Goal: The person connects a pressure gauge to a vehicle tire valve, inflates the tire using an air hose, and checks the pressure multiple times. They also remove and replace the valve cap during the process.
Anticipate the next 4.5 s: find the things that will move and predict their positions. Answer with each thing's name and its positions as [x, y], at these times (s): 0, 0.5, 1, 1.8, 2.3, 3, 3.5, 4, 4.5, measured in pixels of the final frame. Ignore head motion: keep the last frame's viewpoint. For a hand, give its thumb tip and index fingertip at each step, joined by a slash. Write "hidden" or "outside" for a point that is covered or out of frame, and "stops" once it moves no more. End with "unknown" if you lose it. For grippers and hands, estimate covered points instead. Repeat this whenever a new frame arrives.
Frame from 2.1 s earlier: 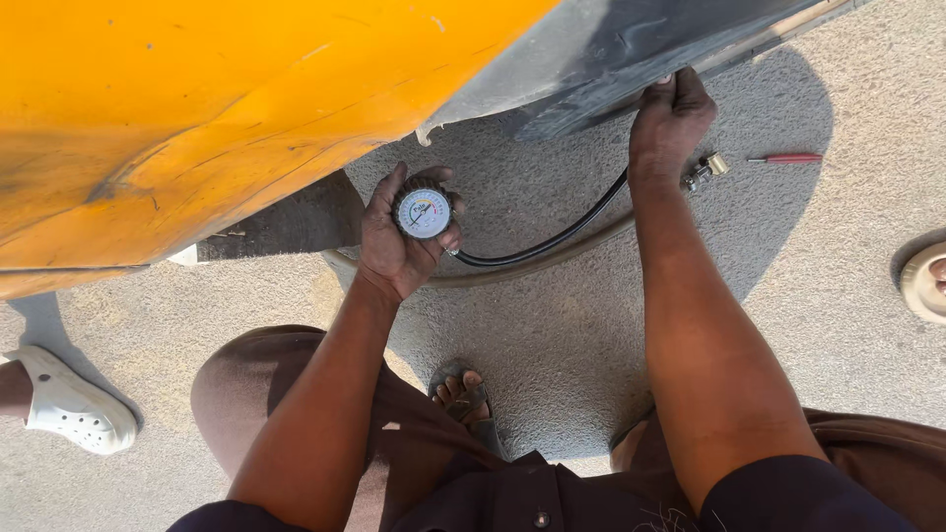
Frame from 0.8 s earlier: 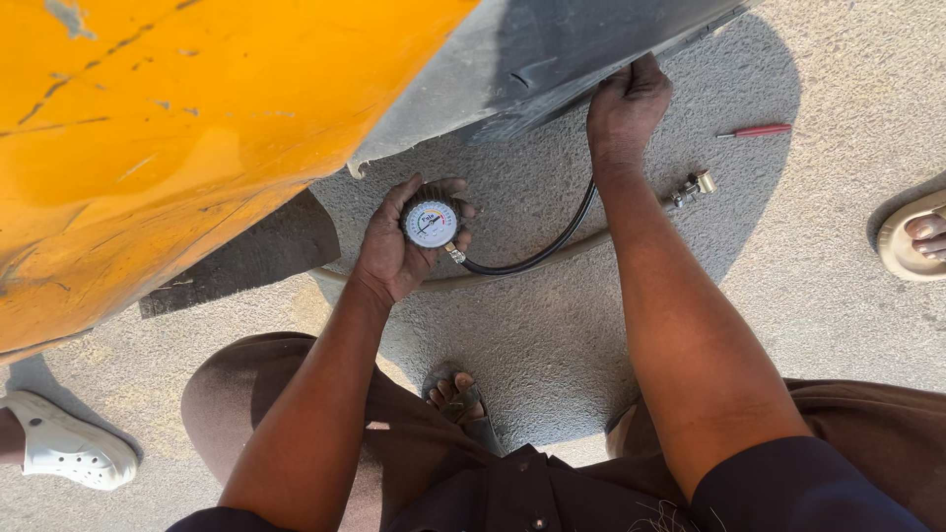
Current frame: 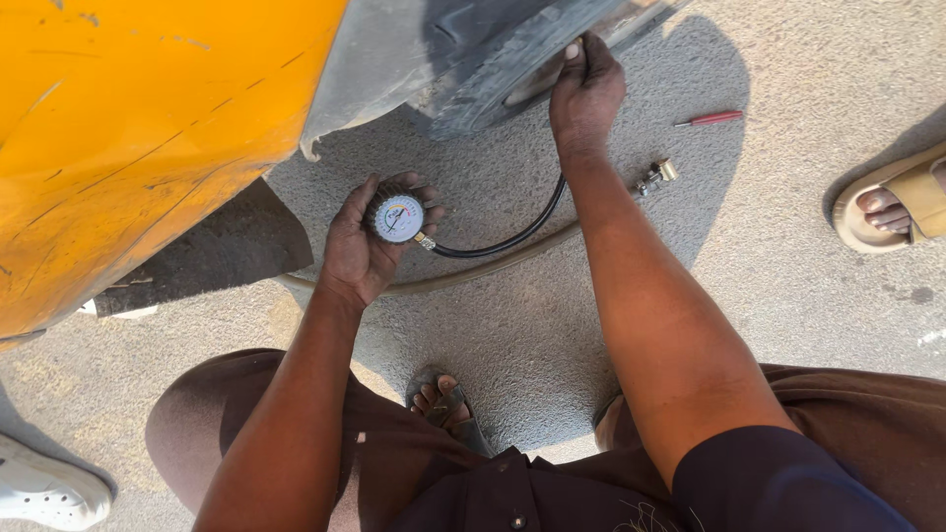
round dial pressure gauge with black hose: [398, 217] [338, 206] [353, 194] stops
small red-handled valve tool: [712, 118] [712, 118] [673, 110] [675, 134] [688, 134] [664, 105] [656, 101] [631, 87] [624, 80]
left hand: [369, 178]/[414, 186] [316, 199]/[300, 201] [488, 173]/[477, 162] [587, 104]/[592, 73] [590, 97]/[596, 72] [582, 106]/[599, 64] [579, 109]/[599, 67] [583, 110]/[600, 64] [572, 111]/[599, 63]
right hand: [575, 42]/[574, 36] [605, 104]/[609, 106] [651, 132]/[655, 130] [614, 134]/[617, 125] [645, 146]/[634, 134] [630, 113]/[624, 108] [628, 106]/[622, 104] [595, 108]/[615, 98] [606, 77]/[611, 92]

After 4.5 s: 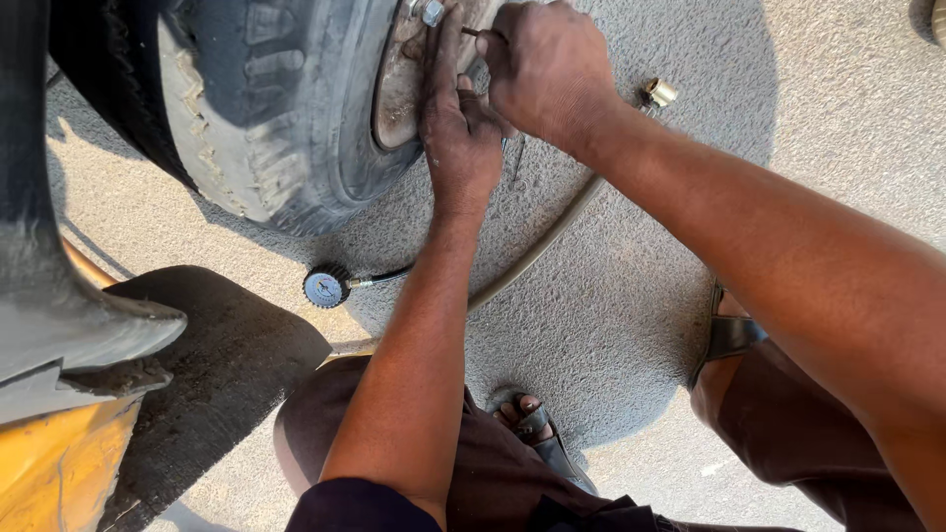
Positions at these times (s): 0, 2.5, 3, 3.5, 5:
small red-handled valve tool: [482, 34] hidden [531, 100] [582, 20] [582, 20]
tan air hose with brass chuck: [532, 256] [532, 256] [532, 256] [532, 256] [467, 205]
left hand: [466, 93]/[452, 15] [489, 57]/[473, 75] [493, 184]/[476, 129] [492, 223]/[468, 190] [430, 255]/[468, 260]
right hand: [472, 28]/[497, 37] [502, 105]/[505, 111] [539, 110]/[525, 124] [602, 117]/[646, 101] [434, 35]/[469, 19]

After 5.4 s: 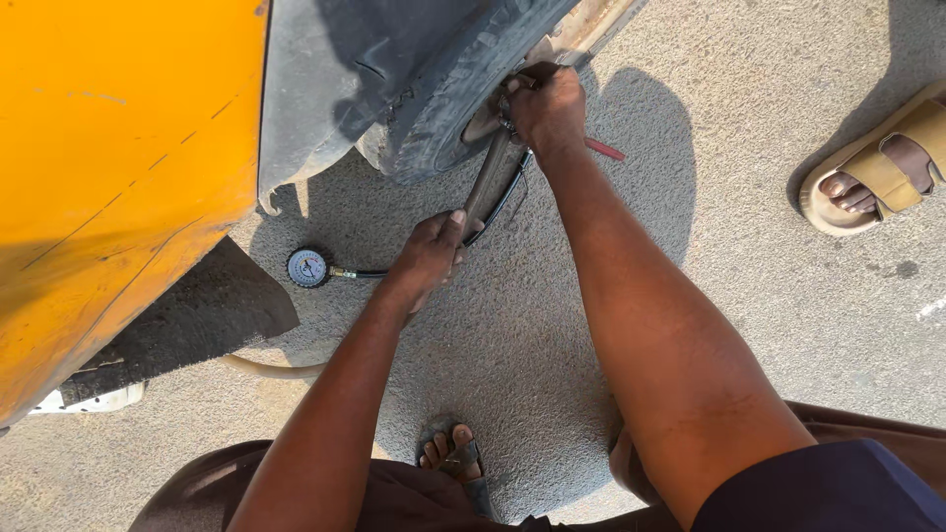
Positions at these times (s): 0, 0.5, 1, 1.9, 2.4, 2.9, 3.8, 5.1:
tan air hose with brass chuck: [476, 207] [478, 214] [437, 250] [415, 269] [416, 268] [408, 272] [412, 268] [430, 271]
left hand: [458, 215]/[479, 233] [459, 248]/[445, 226] [391, 286]/[373, 255] [339, 306]/[314, 278] [335, 306]/[313, 288] [335, 304]/[313, 288] [338, 305]/[316, 284] [360, 312]/[340, 284]
right hand: [512, 82]/[510, 86] [506, 77]/[512, 73] [482, 67]/[497, 59] [492, 57]/[474, 61] [496, 62]/[476, 62] [486, 54]/[470, 59] [482, 50]/[468, 56] [482, 70]/[472, 70]

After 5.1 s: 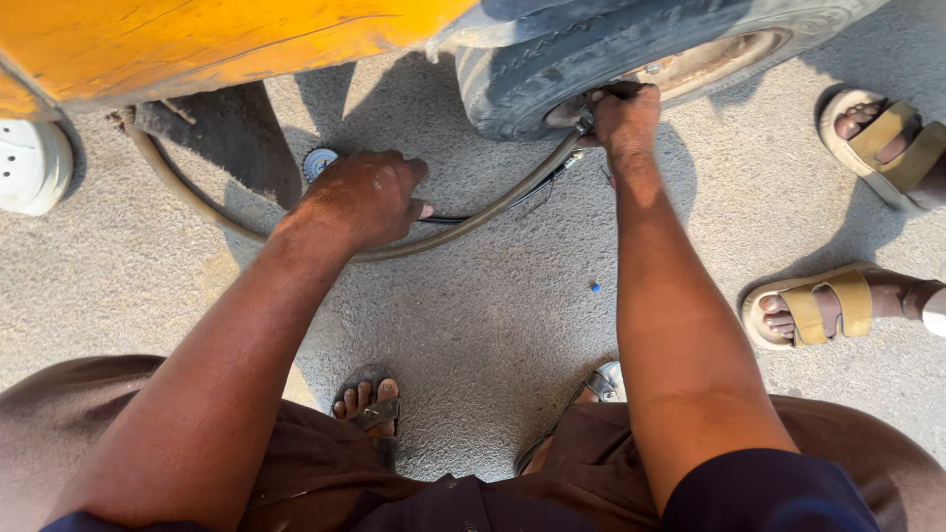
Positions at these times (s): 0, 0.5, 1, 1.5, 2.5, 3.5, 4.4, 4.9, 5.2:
round dial pressure gauge with black hose: [321, 166] [321, 166] [321, 166] [321, 166] [321, 166] [321, 166] [319, 180] [380, 100] [332, 122]
tan air hose with brass chuck: [466, 228] [562, 223] [534, 218] [509, 225] [513, 255] [497, 201] [617, 251] [514, 228] [493, 229]
left hand: [427, 214]/[413, 183] [440, 232]/[434, 194] [437, 231]/[430, 194] [456, 210]/[436, 173] [452, 227]/[444, 184] [482, 208]/[468, 168] [327, 205]/[322, 141] [391, 146]/[377, 82] [375, 173]/[354, 114]
right hand: [599, 94]/[590, 91] [600, 103]/[603, 106] [600, 108]/[598, 109] [598, 119]/[596, 120] [571, 152]/[569, 157] [590, 120]/[585, 117] [587, 108]/[607, 120] [566, 107]/[573, 105] unknown

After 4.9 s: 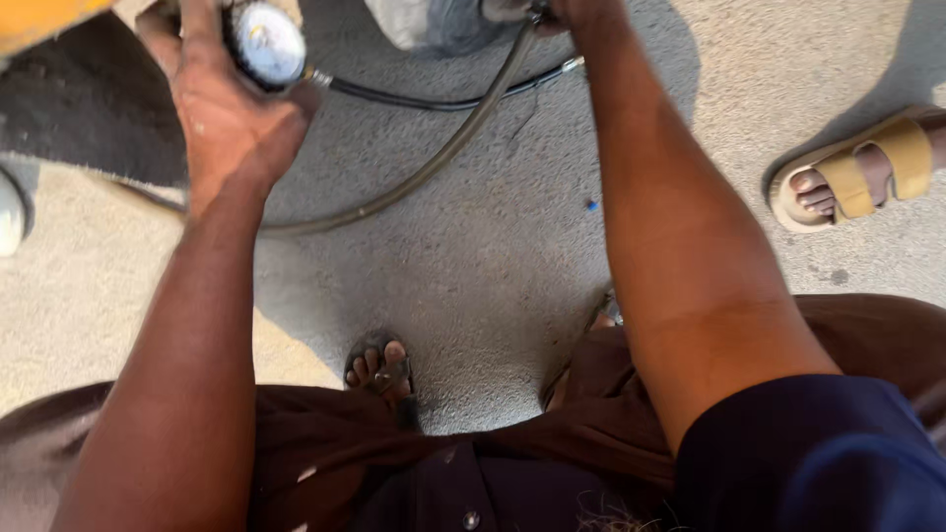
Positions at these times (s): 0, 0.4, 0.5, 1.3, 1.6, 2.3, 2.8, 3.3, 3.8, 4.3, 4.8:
round dial pressure gauge with black hose: [268, 44] [166, 107] [137, 118] [194, 157] [232, 221] [251, 223] [237, 208] [214, 195] [215, 184] [139, 134] [247, 153]
tan air hose with brass chuck: [429, 173] [416, 178] [412, 180] [382, 192] [377, 243] [389, 251] [367, 245] [366, 226] [376, 214] [412, 222] [412, 222]
left hand: [304, 97]/[249, 23] [252, 148]/[183, 86] [242, 155]/[147, 64] [263, 126]/[265, 115] [239, 175]/[243, 171] [266, 188]/[275, 188] [269, 162]/[278, 164] [261, 156]/[272, 157] [260, 137]/[272, 141] [34, 60]/[96, 68] [211, 80]/[256, 102]

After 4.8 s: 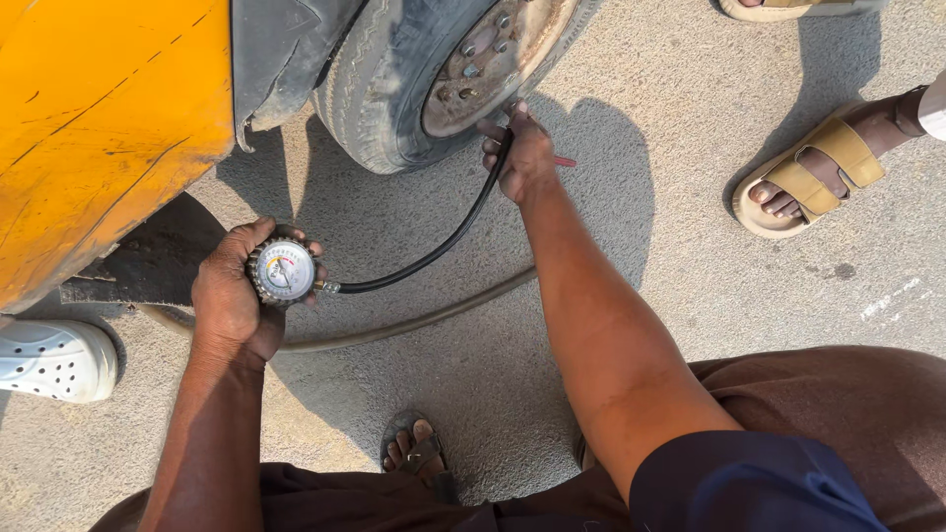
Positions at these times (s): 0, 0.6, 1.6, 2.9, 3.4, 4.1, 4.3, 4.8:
round dial pressure gauge with black hose: [282, 270] [311, 230] [308, 235] [407, 319] [396, 294] [390, 270] [396, 263] [388, 247]
tan air hose with brass chuck: [436, 316] [436, 316] [436, 316] [455, 318] [443, 273] [456, 239] [469, 232] [456, 222]
left hand: [253, 221]/[287, 231] [288, 177]/[318, 195] [274, 184]/[314, 200] [416, 355]/[394, 286] [422, 316]/[395, 281] [425, 284]/[410, 269] [428, 282]/[415, 278] [416, 270]/[407, 272]
right hand: [521, 109]/[499, 110] [495, 60]/[498, 55] [501, 44]/[508, 39] [573, 141]/[543, 153] [523, 103]/[520, 120] [520, 92]/[520, 95] [517, 88]/[518, 95] [493, 80]/[522, 87]

